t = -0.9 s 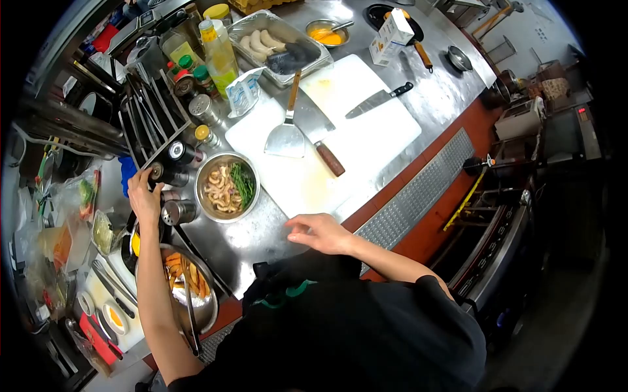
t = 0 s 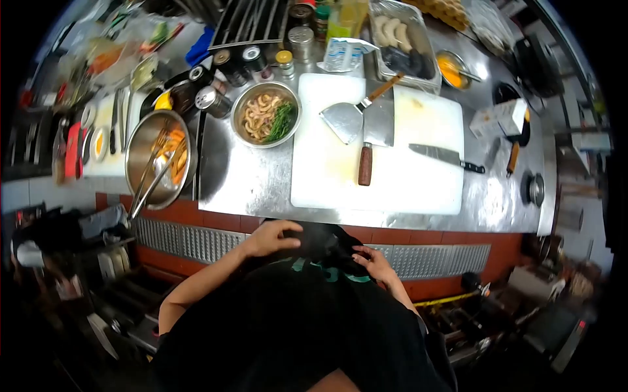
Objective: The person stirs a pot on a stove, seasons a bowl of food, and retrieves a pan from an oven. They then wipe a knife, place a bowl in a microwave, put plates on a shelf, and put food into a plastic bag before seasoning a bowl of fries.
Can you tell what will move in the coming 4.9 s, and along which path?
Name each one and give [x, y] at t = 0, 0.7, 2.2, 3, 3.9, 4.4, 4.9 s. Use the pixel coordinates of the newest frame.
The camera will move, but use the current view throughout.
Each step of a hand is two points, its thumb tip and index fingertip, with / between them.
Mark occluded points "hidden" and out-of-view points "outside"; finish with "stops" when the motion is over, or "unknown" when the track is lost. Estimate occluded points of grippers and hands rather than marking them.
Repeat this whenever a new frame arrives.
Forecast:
small steel bowl of shrimp and greens: [266, 115] [266, 115] [263, 118] [239, 138] stops
left hand: [297, 243]/[299, 230] [247, 146]/[249, 150] [247, 151]/[250, 157] [240, 188]/[239, 182] [173, 240]/[177, 240] [122, 263]/[122, 261] [124, 286]/[89, 227]
right hand: [353, 257]/[352, 250] [325, 263]/[320, 254] [345, 266]/[340, 257] [304, 175]/[308, 176] unknown

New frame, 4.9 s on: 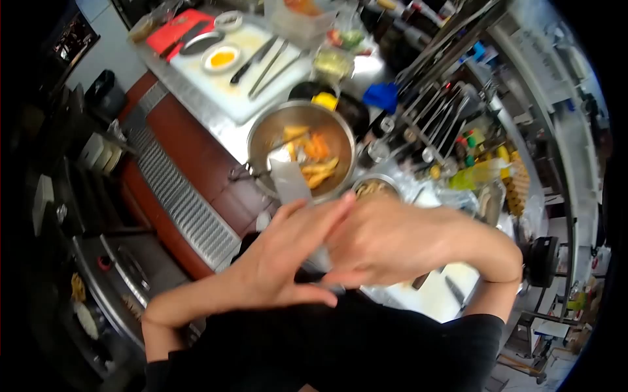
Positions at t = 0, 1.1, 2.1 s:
clear plastic bag: [296, 194] [366, 272] [383, 259]
left hand: [338, 301]/[351, 208] [338, 253]/[342, 256] [386, 252]/[389, 237]
right hand: [339, 279]/[360, 266] [410, 252]/[416, 254] [368, 276]/[387, 260]

